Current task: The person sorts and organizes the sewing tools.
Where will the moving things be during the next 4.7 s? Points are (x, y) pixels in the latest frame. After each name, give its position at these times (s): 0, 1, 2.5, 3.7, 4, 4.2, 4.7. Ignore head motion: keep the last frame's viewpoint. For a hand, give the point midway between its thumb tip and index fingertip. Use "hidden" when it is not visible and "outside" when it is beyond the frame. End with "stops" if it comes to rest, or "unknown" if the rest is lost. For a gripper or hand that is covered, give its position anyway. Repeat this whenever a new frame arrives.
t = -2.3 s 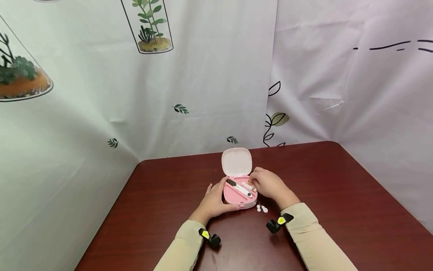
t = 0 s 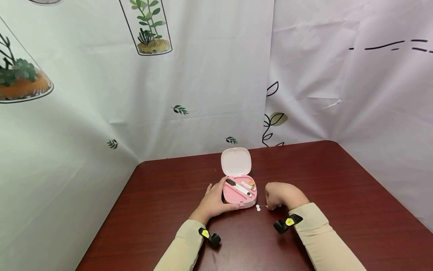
white needle threader: (265, 206) hidden hidden (241, 198) stops
right hand: (272, 208) (251, 184) (240, 201) (257, 211) stops

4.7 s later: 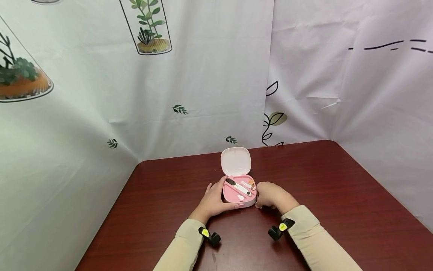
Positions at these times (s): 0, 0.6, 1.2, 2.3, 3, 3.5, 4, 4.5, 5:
right hand: (258, 207) (262, 206) (262, 207) (250, 197) (229, 200) (229, 201) (245, 174) (259, 202) (259, 202)

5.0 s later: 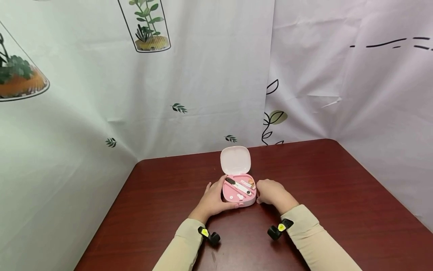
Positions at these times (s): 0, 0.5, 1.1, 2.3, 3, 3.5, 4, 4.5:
left hand: (231, 191) (231, 191) (231, 191) (231, 191) (230, 190) (215, 169) (217, 170) (221, 174)
right hand: (259, 202) (261, 197) (244, 188) (233, 201) (247, 172) (252, 162) (248, 162) (250, 165)

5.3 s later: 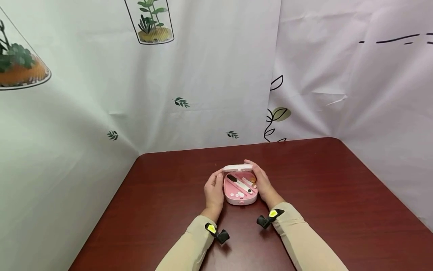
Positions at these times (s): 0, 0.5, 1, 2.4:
left hand: (220, 173) (223, 174) (222, 176) (223, 182)
right hand: (247, 163) (250, 166) (249, 169) (248, 173)

